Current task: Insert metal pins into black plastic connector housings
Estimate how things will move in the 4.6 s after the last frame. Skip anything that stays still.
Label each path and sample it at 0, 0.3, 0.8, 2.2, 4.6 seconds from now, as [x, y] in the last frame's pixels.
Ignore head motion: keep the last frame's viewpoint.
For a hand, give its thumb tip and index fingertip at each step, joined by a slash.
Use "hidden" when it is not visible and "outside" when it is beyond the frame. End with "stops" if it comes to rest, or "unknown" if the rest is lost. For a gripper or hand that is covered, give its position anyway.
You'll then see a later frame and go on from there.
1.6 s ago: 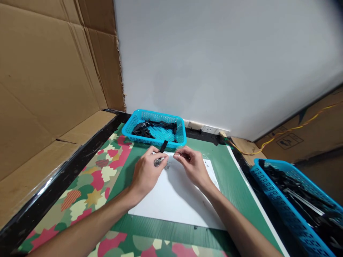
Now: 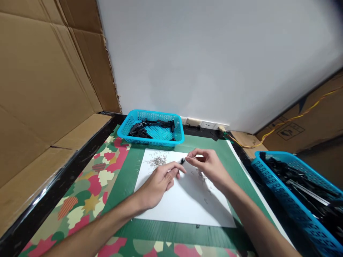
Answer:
black plastic connector housing: [181, 163] [185, 176] [185, 177] [184, 176] hidden
small metal pin: [185, 158] [190, 171] [187, 172] hidden hidden
left hand: [180, 169]/[186, 171] [185, 184]/[185, 181] [185, 185]/[183, 185] [181, 184]/[181, 186] [148, 129]/[143, 131]
right hand: [185, 158]/[188, 161] [192, 169]/[195, 173] [189, 170]/[190, 174] [190, 158]/[188, 163] [229, 167]/[224, 165]

